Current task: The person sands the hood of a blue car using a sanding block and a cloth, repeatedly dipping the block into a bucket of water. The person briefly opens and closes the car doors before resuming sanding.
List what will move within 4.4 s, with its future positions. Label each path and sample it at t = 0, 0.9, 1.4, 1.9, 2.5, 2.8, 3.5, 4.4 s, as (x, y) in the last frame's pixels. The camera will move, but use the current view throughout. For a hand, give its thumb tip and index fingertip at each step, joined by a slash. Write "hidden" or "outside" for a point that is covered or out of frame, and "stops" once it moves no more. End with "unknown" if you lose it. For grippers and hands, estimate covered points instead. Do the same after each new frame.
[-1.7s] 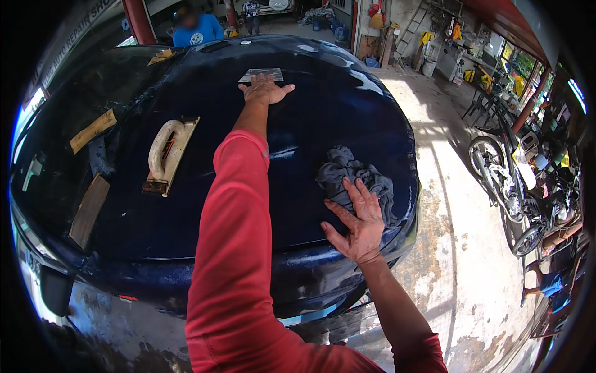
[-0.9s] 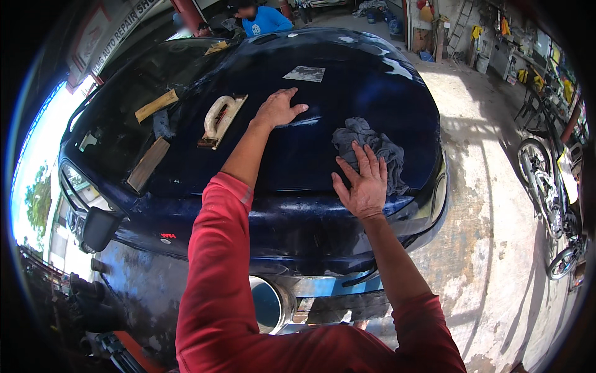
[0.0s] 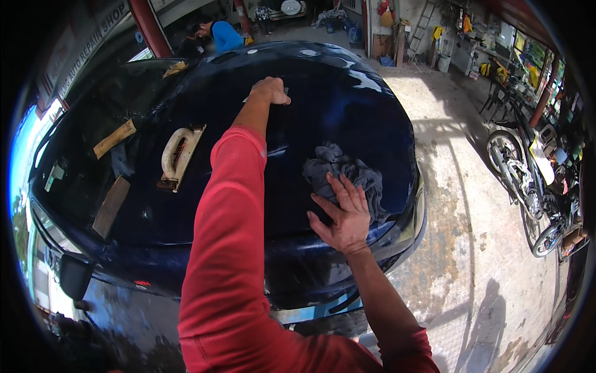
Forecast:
grey sandpaper sheet: (282, 91) (272, 99) (270, 101) (267, 101) (185, 332) (241, 343) (250, 339) (207, 225)
dark grey cloth: (343, 179) (344, 180) (342, 177) (342, 178) (336, 182) (345, 155) (345, 158) (345, 173)
left hand: (284, 103)/(278, 92) (268, 117)/(266, 104) (273, 106)/(248, 92) (259, 97)/(245, 90) (175, 332)/(173, 323) (239, 339)/(237, 336) (252, 337)/(250, 335) (215, 224)/(215, 202)
right hand: (313, 214)/(316, 197) (313, 212)/(316, 197) (314, 215)/(317, 199) (314, 213)/(317, 198) (326, 206)/(352, 169) (348, 170)/(369, 137) (343, 175)/(362, 150) (351, 191)/(360, 160)

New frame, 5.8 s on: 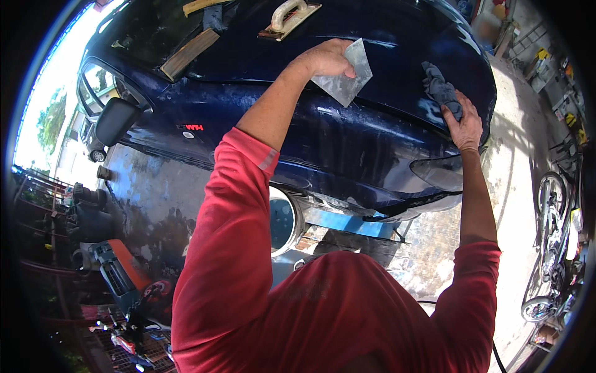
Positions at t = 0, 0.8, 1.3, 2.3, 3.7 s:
grey sandpaper sheet: (345, 75) (387, 95) (380, 69) (363, 63) (359, 45)
left hand: (340, 73)/(346, 56) (384, 92)/(389, 76) (382, 71)/(388, 59) (373, 66)/(377, 59) (378, 51)/(379, 43)
right hand: (444, 108)/(455, 92) (452, 107)/(462, 96) (456, 108)/(468, 99) stops

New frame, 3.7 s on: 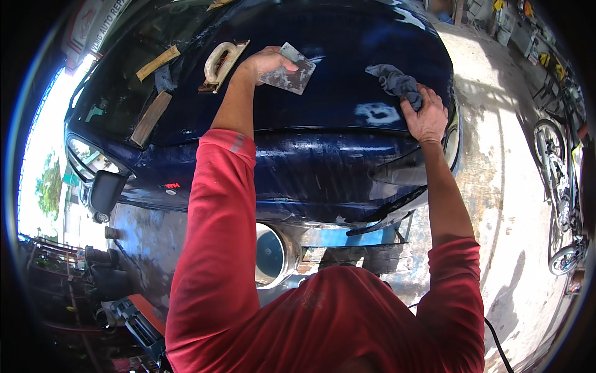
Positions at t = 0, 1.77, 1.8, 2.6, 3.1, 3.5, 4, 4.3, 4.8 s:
grey sandpaper sheet: (290, 70) (307, 78) (312, 82) (249, 265) (293, 257) (267, 261) (294, 167) (214, 148) (214, 154)
dark grey cloth: (395, 83) (395, 87) (397, 87) (261, 106) (225, 111) (348, 72) (336, 73) stops
left hand: (308, 70)/(310, 60) (316, 79)/(319, 70) (319, 84)/(322, 74) (246, 264)/(245, 259) (290, 254)/(290, 252) (261, 255)/(260, 254) (290, 175)/(286, 150) (222, 157)/(214, 140) (217, 166)/(208, 146)
right hand: (405, 99)/(417, 84) (404, 103)/(416, 88) (405, 103)/(417, 87) (264, 127)/(272, 97) (234, 126)/(231, 102) (350, 87)/(364, 67) (343, 89)/(356, 64) stops

